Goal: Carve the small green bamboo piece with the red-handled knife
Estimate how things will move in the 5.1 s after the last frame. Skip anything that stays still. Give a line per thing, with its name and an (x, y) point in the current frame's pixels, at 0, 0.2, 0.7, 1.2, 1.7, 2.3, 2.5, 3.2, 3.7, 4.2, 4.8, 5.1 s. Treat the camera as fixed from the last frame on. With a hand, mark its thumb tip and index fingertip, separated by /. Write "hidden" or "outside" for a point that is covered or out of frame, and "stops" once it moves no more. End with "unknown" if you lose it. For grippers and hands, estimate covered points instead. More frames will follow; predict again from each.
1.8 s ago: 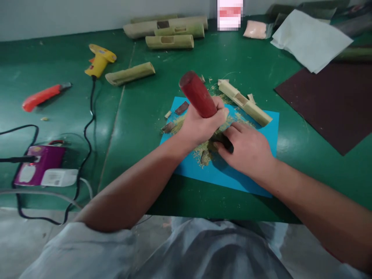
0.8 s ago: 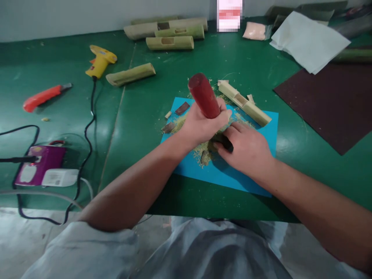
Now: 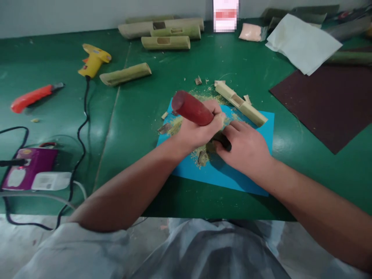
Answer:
red-handled carving knife: (198, 112) (196, 113) (200, 115) (192, 104) (198, 104) (197, 106) (199, 103) (195, 103) stops
left hand: (222, 115)/(214, 125) (221, 114)/(210, 125) (228, 117)/(214, 125) (223, 106)/(211, 120) (229, 115)/(212, 125) (224, 112)/(211, 122) (225, 118)/(213, 124) (224, 112)/(212, 122) (224, 119)/(214, 127) (223, 113)/(212, 122) stops

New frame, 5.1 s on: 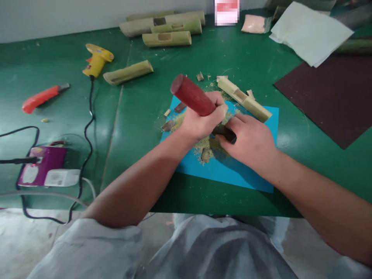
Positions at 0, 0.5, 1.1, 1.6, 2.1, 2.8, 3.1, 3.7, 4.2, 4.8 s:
red-handled carving knife: (198, 101) (198, 98) (201, 99) (201, 94) (203, 99) (195, 67) outside (176, 69) (145, 125) (124, 117)
small green bamboo piece: (221, 130) (220, 130) (219, 131) (220, 130) (220, 131) (217, 126) (212, 124) (208, 127) (212, 129) (214, 122)
left hand: (228, 109)/(216, 118) (225, 108)/(214, 117) (228, 108)/(216, 117) (226, 112)/(215, 121) (234, 108)/(216, 116) (222, 86)/(218, 94) (253, 0)/(246, 12) unknown
right hand: (221, 133)/(227, 134) (221, 134)/(227, 134) (220, 135)/(224, 135) (219, 135)/(224, 136) (219, 135)/(224, 133) (220, 134)/(225, 134) (219, 134)/(225, 133) (219, 136)/(224, 134) (217, 140)/(226, 134) (223, 157)/(231, 115)

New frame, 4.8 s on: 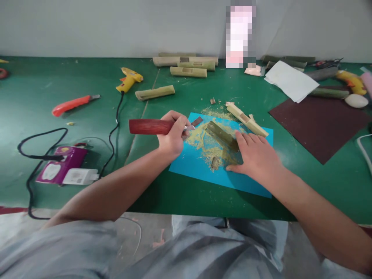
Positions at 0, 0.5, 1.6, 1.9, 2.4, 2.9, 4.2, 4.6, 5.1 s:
red-handled carving knife: (159, 127) (172, 128) (186, 138) (185, 134) (189, 129) (187, 129) (190, 129) (187, 125) (191, 126)
small green bamboo piece: (221, 136) (218, 140) (212, 148) (212, 148) stops
left hand: (185, 117)/(185, 127) (198, 122)/(197, 129) (208, 132)/(205, 138) (208, 129)/(204, 138) (207, 133)/(200, 141) (209, 127)/(203, 137) stops
right hand: (228, 166)/(236, 132) (221, 156)/(229, 137) (212, 150)/(218, 150) (211, 149)/(218, 151) (211, 147)/(217, 151) (212, 147)/(218, 149) (209, 149)/(215, 151) stops

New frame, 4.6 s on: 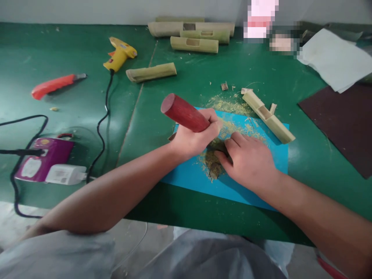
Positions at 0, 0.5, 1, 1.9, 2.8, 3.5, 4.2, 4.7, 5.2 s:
red-handled carving knife: (192, 119) (197, 121) (195, 120) (194, 118) (183, 121) (182, 121) (186, 122) (190, 117) (191, 117)
left hand: (218, 124)/(210, 134) (220, 126)/(212, 134) (219, 125)/(213, 134) (219, 125)/(214, 134) (211, 127)/(209, 138) (211, 127)/(210, 137) (213, 126)/(211, 138) (217, 124)/(210, 134) (218, 123)/(210, 133)
right hand: (218, 150)/(225, 152) (218, 151)/(224, 152) (218, 150)/(225, 152) (218, 150)/(224, 152) (208, 161)/(223, 115) (207, 164)/(222, 115) (218, 151)/(224, 142) (217, 150)/(224, 149) (219, 149)/(223, 148)

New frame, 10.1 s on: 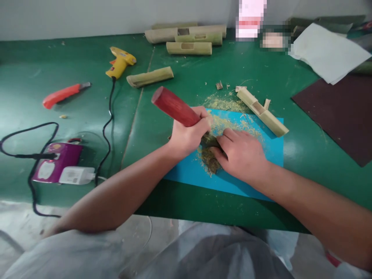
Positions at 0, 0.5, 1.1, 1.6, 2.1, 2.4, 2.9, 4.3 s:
red-handled carving knife: (183, 112) (187, 121) (186, 118) (185, 123) (179, 115) (190, 119) (188, 115) (186, 118)
right hand: (212, 147)/(218, 148) (212, 146)/(218, 148) (214, 146)/(220, 146) (213, 144)/(220, 145) (213, 143)/(219, 145) (213, 144)/(218, 144) (212, 144)/(219, 145) (228, 169)/(238, 138)

